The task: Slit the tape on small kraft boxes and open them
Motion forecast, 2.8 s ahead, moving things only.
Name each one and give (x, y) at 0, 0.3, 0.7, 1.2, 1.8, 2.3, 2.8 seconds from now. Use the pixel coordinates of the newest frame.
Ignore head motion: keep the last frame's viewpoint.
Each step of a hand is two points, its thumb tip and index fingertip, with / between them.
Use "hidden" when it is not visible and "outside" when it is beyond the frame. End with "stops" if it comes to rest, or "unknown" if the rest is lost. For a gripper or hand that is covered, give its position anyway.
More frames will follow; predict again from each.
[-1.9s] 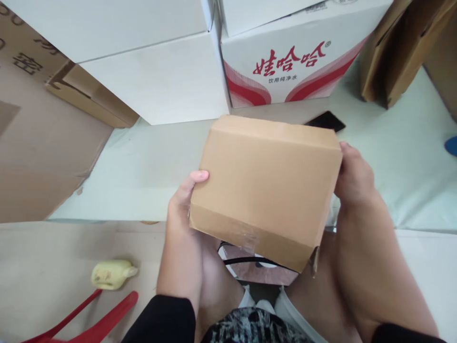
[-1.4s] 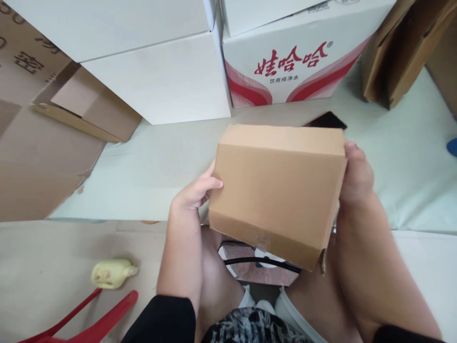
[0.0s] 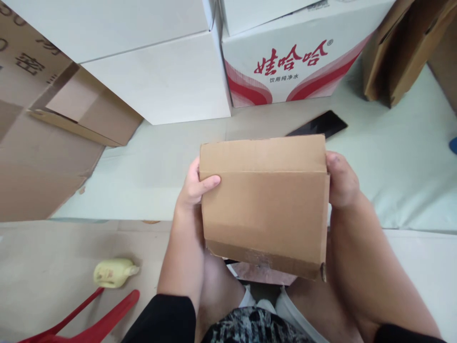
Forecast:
small kraft box: (264, 205) (265, 205) (264, 205) (251, 186) (260, 158) (267, 108) (328, 2)
left hand: (222, 177)/(218, 156) (221, 169)/(212, 145) (221, 165)/(202, 163) (187, 168)/(186, 148) (195, 155)/(187, 142) (206, 164)/(198, 146) (246, 142)/(242, 126)

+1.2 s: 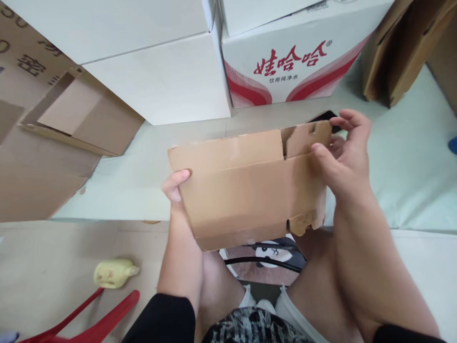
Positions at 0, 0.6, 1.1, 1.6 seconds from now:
small kraft box: (250, 186) (260, 158) (266, 108) (326, 4)
left hand: (187, 168)/(186, 148) (194, 155)/(187, 142) (205, 165)/(197, 147) (245, 142)/(241, 127)
right hand: (309, 147)/(331, 115) (314, 144)/(312, 139) (351, 130)/(345, 128) (298, 162)/(291, 153)

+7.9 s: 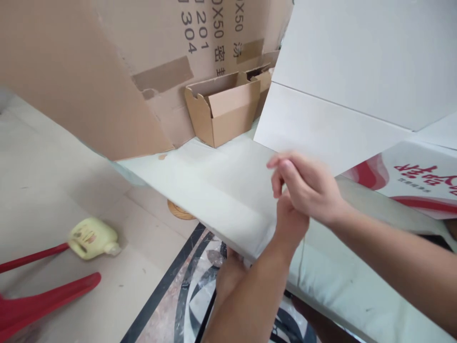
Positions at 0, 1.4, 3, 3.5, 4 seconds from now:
small kraft box: (223, 111) (447, 246) outside outside outside
right hand: (279, 160)/(264, 172) outside outside unknown

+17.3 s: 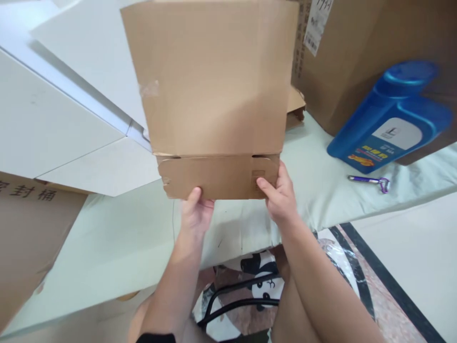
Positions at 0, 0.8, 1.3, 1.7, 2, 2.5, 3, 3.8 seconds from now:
small kraft box: (214, 103) (280, 74) (281, 93) (279, 92) (279, 92) hidden hidden hidden
small kraft box: (65, 189) (65, 189) (65, 189) (65, 189) (65, 189) (65, 189) (64, 185) (131, 241)
left hand: (200, 186)/(198, 175) (267, 126)/(263, 123) (260, 120)/(260, 119) (228, 174)/(220, 185) (175, 215)/(172, 228) (103, 265)/(105, 279) (78, 280)/(90, 287) (38, 302)/(54, 302)
right hand: (255, 177)/(261, 159) (323, 159)/(305, 154) (291, 164)/(280, 166) (274, 173)/(269, 176) (238, 195)/(242, 190) (128, 236)/(129, 235) (65, 203)/(66, 189) (130, 241)/(126, 225)

